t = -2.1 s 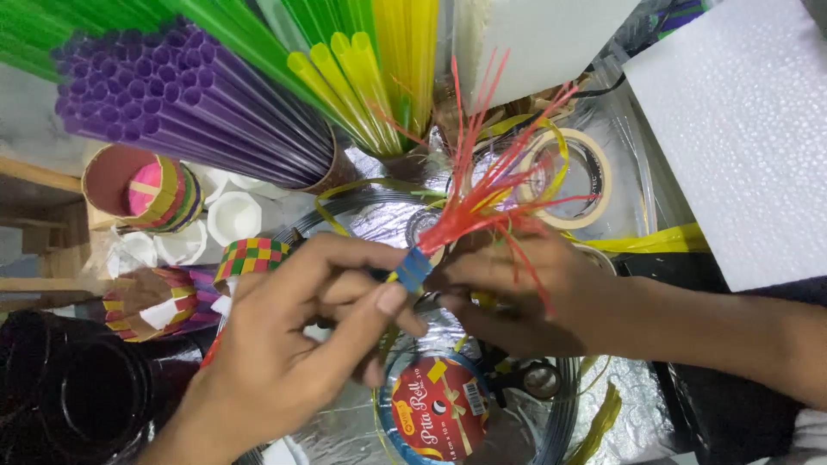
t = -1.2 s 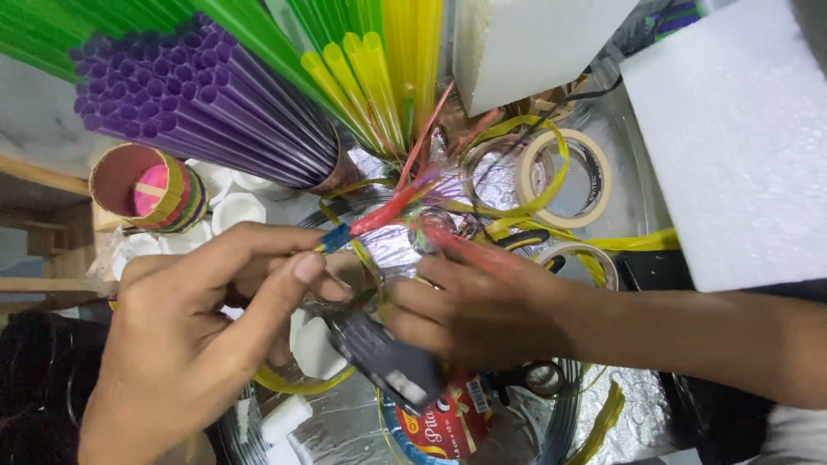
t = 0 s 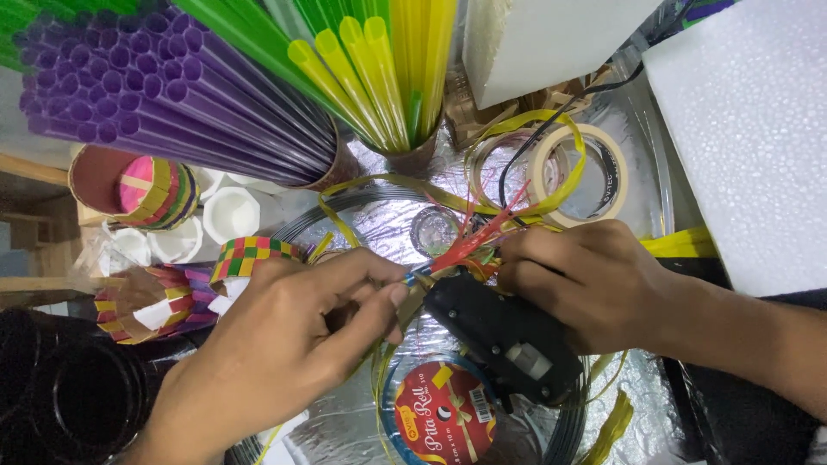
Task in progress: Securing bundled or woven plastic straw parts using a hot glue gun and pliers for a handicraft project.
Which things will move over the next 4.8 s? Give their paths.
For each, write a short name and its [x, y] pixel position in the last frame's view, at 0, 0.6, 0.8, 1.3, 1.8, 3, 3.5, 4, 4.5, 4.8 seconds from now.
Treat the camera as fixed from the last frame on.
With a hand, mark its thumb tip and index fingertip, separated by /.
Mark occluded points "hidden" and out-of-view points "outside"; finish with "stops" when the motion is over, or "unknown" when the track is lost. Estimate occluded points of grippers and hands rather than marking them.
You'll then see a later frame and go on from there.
shredded straw flower on yellow wire stem: [437, 265] [436, 265] [436, 265] [436, 264] [437, 267] [439, 268] [434, 264] [406, 221] [426, 248] [432, 246]
black hot glue gun: [498, 331] [497, 326] [497, 326] [498, 324] [499, 328] [501, 328] [507, 335] [442, 352] [312, 254] [326, 264]
left hand: [398, 297]/[402, 313] [400, 300]/[402, 313] [398, 299]/[402, 315] [388, 298]/[395, 316] [396, 298]/[401, 314] [403, 300]/[405, 312] [389, 289]/[397, 310] [363, 272]/[370, 246] [392, 302]/[391, 268] [404, 314]/[407, 274]
right hand: [529, 291]/[509, 281] [527, 286]/[520, 275] [526, 283]/[523, 275] [525, 281]/[537, 276] [530, 289]/[535, 278] [535, 281]/[532, 277] [525, 302]/[519, 280] [486, 338]/[464, 311] [387, 300]/[378, 290] [427, 339]/[419, 283]

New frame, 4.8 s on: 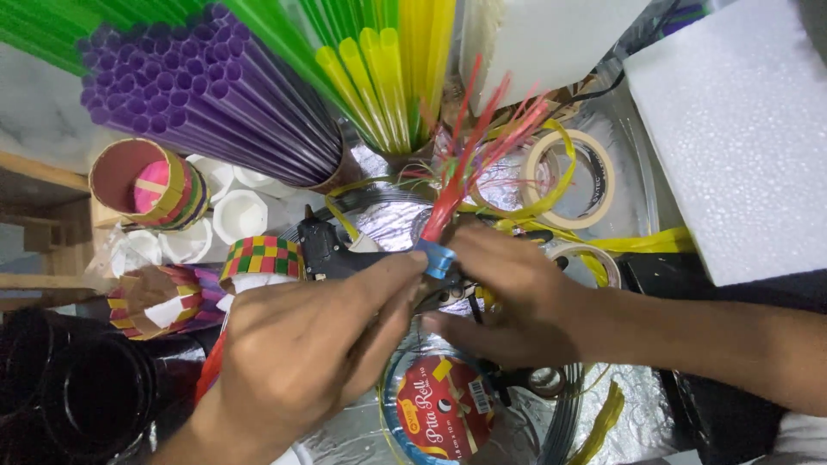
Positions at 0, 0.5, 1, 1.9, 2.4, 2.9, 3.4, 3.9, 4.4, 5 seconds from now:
shredded straw flower on yellow wire stem: [433, 232] [442, 228] [451, 230] [467, 232] [463, 227] [466, 227] [467, 231] [471, 238] [468, 234] [470, 229]
left hand: [408, 295]/[410, 257] [422, 277]/[435, 248] [441, 275]/[433, 237] [450, 282]/[437, 240] [447, 274]/[449, 251] [456, 274]/[455, 263] [457, 277]/[449, 271] [457, 280]/[459, 288] [456, 270]/[463, 282] [457, 263]/[477, 268]
right hand: [429, 322]/[420, 272] [465, 271]/[457, 242] [467, 257]/[477, 247] [474, 257]/[484, 250] [470, 248]/[475, 248] [473, 251]/[479, 247] [471, 259]/[481, 256] [477, 262]/[490, 259] [478, 257]/[482, 243] [469, 246]/[514, 257]

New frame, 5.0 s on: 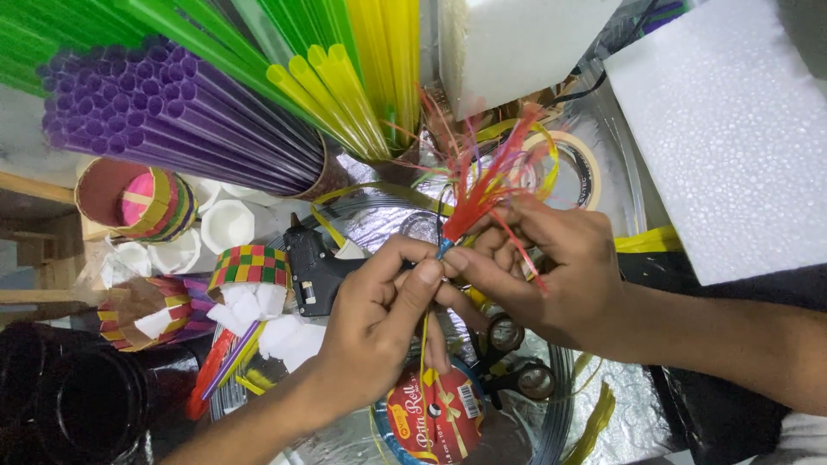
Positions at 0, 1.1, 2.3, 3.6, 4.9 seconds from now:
shredded straw flower on yellow wire stem: [451, 234] [458, 242] [450, 232] [413, 212] [435, 216]
left hand: [437, 269]/[459, 273] [445, 281]/[457, 287] [443, 287]/[446, 280] [411, 265]/[408, 264] [415, 261]/[423, 265]
right hand: [452, 251]/[497, 261] [455, 280]/[453, 277] [450, 270]/[453, 265] [521, 196]/[534, 265] [448, 249]/[452, 251]

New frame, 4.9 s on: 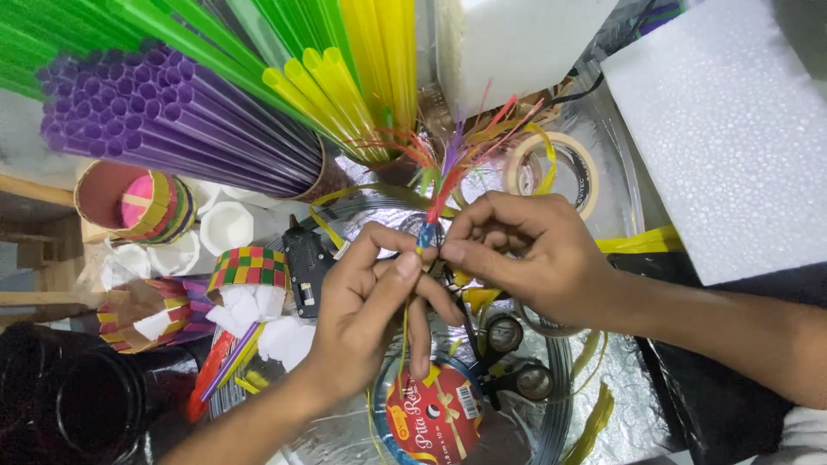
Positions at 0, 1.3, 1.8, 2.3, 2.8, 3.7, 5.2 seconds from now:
shredded straw flower on yellow wire stem: [432, 217] [453, 234] [455, 241] [443, 238] [449, 237] [452, 245] [437, 257]
left hand: [411, 262]/[420, 266] [443, 280]/[444, 276] [444, 285]/[444, 288] [439, 277]/[452, 275] [437, 280]/[442, 262] [444, 282]/[443, 266] [428, 276]/[434, 268]
right hand: [445, 250]/[449, 252] [455, 262]/[435, 245] [460, 277]/[445, 252] [453, 248]/[458, 272] [455, 255]/[471, 254] [465, 253]/[505, 277] [447, 298]/[426, 268]

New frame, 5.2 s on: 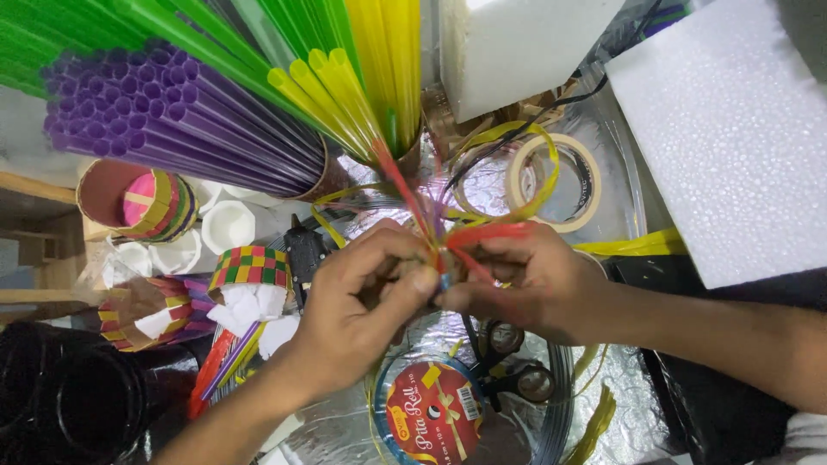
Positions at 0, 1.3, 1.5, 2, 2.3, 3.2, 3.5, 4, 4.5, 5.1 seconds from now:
shredded straw flower on yellow wire stem: [439, 258] [431, 267] [416, 258] [393, 255] [394, 246] [391, 242] [394, 246] [407, 224] [371, 209] [320, 265]
left hand: [430, 278]/[436, 270] [425, 293]/[430, 281] [413, 274]/[419, 264] [418, 277]/[420, 265] [407, 256]/[421, 267] [422, 258]/[415, 253] [418, 264]/[417, 252] [435, 274]/[434, 261] [408, 257]/[414, 259] [321, 275]/[305, 311]
right hand: [449, 300]/[428, 270] [446, 349]/[432, 334] [435, 352]/[435, 355] [439, 326]/[432, 319] [439, 313]/[427, 299] [441, 304]/[430, 297] [444, 300]/[433, 300] [451, 298]/[437, 299] [449, 319]/[425, 315] [428, 300]/[420, 274]

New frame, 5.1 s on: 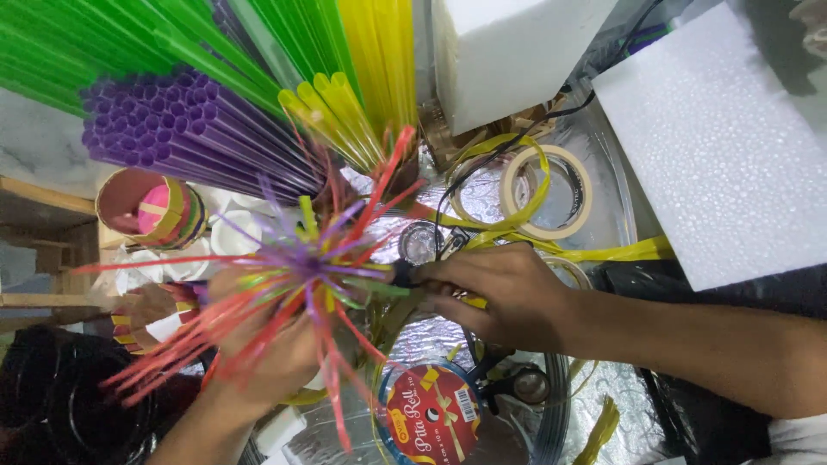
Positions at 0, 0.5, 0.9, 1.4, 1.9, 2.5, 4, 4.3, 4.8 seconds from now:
shredded straw flower on yellow wire stem: [323, 269] [408, 275] [406, 253] [401, 249] [371, 265] [574, 165] [770, 130] [776, 67] outside
small white pot: hidden hidden hidden hidden hidden [315, 358] [490, 176] [488, 175] [500, 179]
left hand: [323, 278]/[309, 313] [407, 293]/[423, 266] [408, 277]/[418, 254] [403, 273]/[404, 244] [394, 302]/[375, 320] [353, 401]/[333, 349] [442, 208]/[489, 134] [446, 228]/[483, 137] [458, 218]/[497, 146]
right hand: [425, 302]/[418, 277] [508, 255]/[506, 179] [476, 249]/[471, 191] [484, 273]/[475, 270] [429, 348]/[413, 340] [440, 299]/[427, 294] [549, 209]/[547, 198] [545, 219]/[539, 202] [535, 221]/[530, 206]

